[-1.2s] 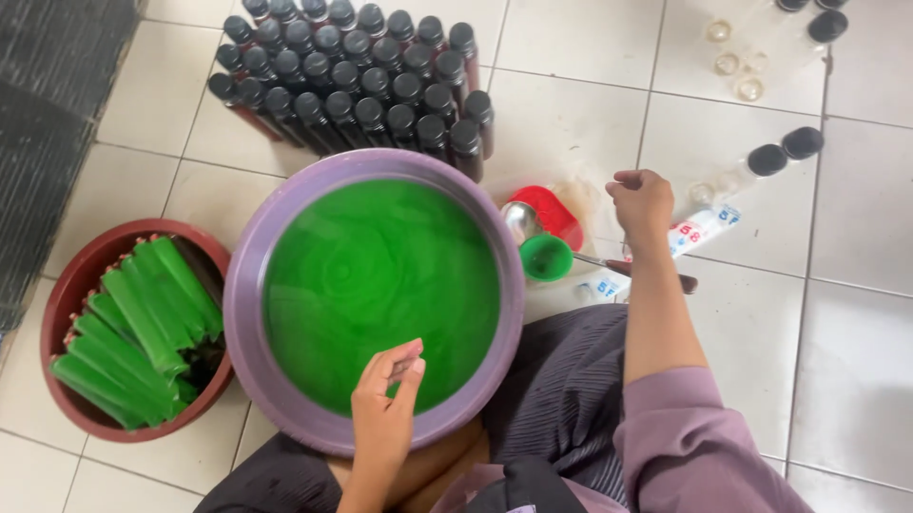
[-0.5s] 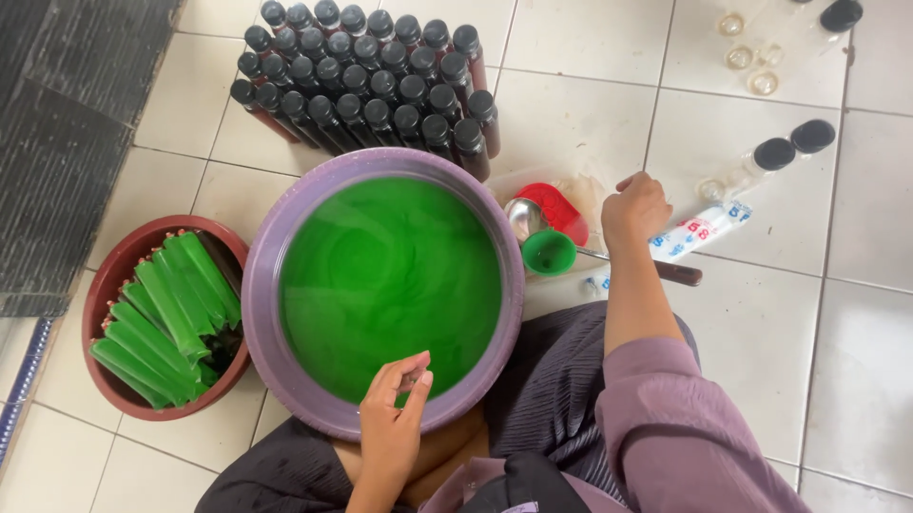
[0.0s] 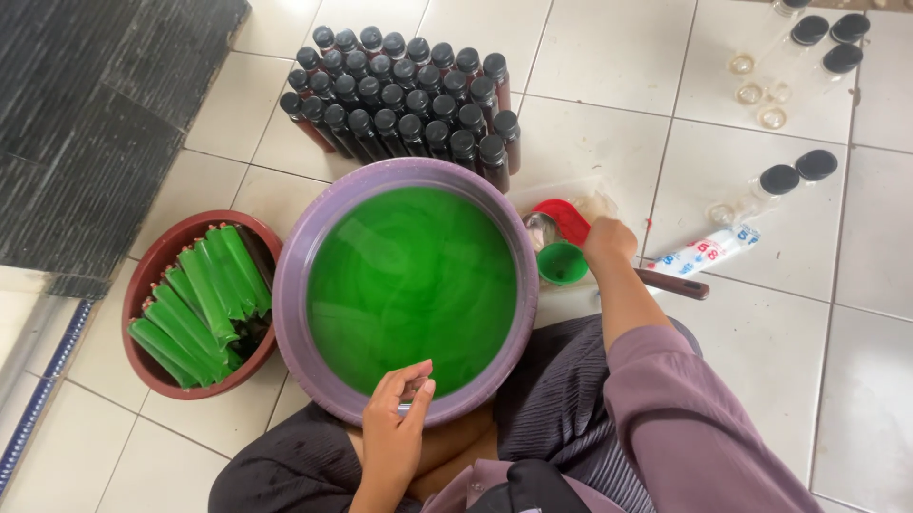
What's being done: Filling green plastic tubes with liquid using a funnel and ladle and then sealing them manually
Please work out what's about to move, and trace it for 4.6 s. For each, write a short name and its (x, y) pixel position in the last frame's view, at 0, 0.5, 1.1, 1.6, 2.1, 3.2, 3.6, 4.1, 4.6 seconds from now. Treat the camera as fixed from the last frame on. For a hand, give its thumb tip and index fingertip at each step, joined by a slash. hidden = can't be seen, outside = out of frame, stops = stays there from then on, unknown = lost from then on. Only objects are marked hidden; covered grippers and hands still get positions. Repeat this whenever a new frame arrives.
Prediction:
clear plastic tube sleeve: hidden hidden (612, 203) (446, 296) (346, 303) (407, 335) (416, 363) (364, 377) (334, 377)
green plastic funnel: (561, 264) (561, 264) (561, 264) (561, 264) (561, 264) (561, 264) (561, 264) (572, 260) (546, 223)
left hand: (428, 385)/(432, 366) (425, 405)/(429, 387) (462, 381)/(466, 361) (452, 296)/(448, 287) (356, 302)/(357, 292) (375, 404)/(382, 394) (401, 382)/(398, 362) (387, 379)/(375, 376) (355, 367)/(333, 383)
right hand: (602, 246)/(597, 240) (596, 210)/(600, 212) (640, 191)/(638, 193) (456, 279)/(458, 282) (626, 181)/(621, 172) (433, 296)/(425, 296) (421, 372)/(424, 369) (583, 260)/(583, 242) (558, 243)/(576, 239)

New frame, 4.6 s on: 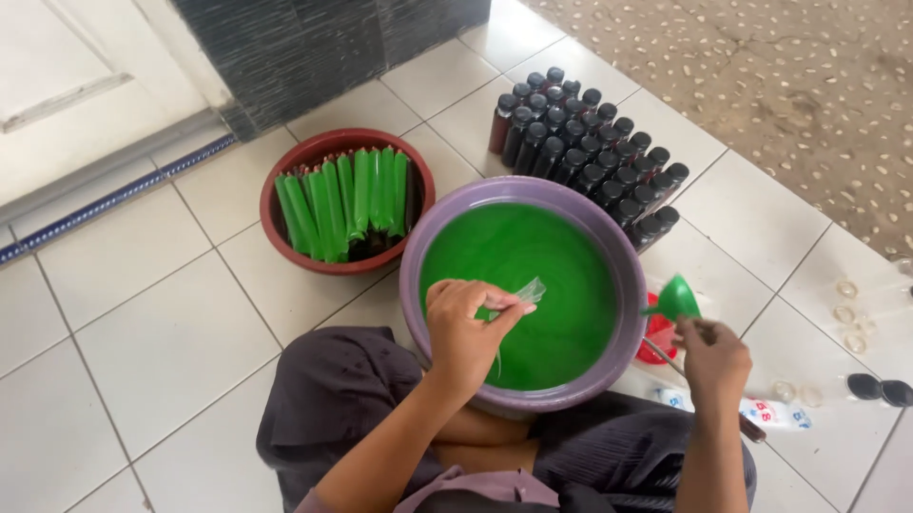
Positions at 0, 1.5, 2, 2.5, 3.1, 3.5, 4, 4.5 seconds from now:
clear plastic tube sleeve: (511, 305) (518, 306) (525, 319) (518, 319) (519, 323) (520, 344) (532, 316) (518, 318)
green plastic funnel: (673, 301) (592, 279) (603, 280) (596, 278) (590, 286) (573, 277) (575, 270) (548, 272)
left hand: (528, 308)/(511, 309) (531, 314)/(524, 315) (548, 315)/(538, 316) (539, 321)/(534, 324) (541, 316)/(536, 306) (544, 312)/(540, 297) (552, 308)/(534, 280) (541, 305)/(537, 294)
right hand: (675, 321)/(684, 328) (593, 322)/(602, 314) (602, 324)/(608, 317) (609, 313)/(614, 311) (594, 327)/(601, 319) (573, 317)/(578, 313) (580, 307)/(586, 304) (542, 321)/(559, 290)

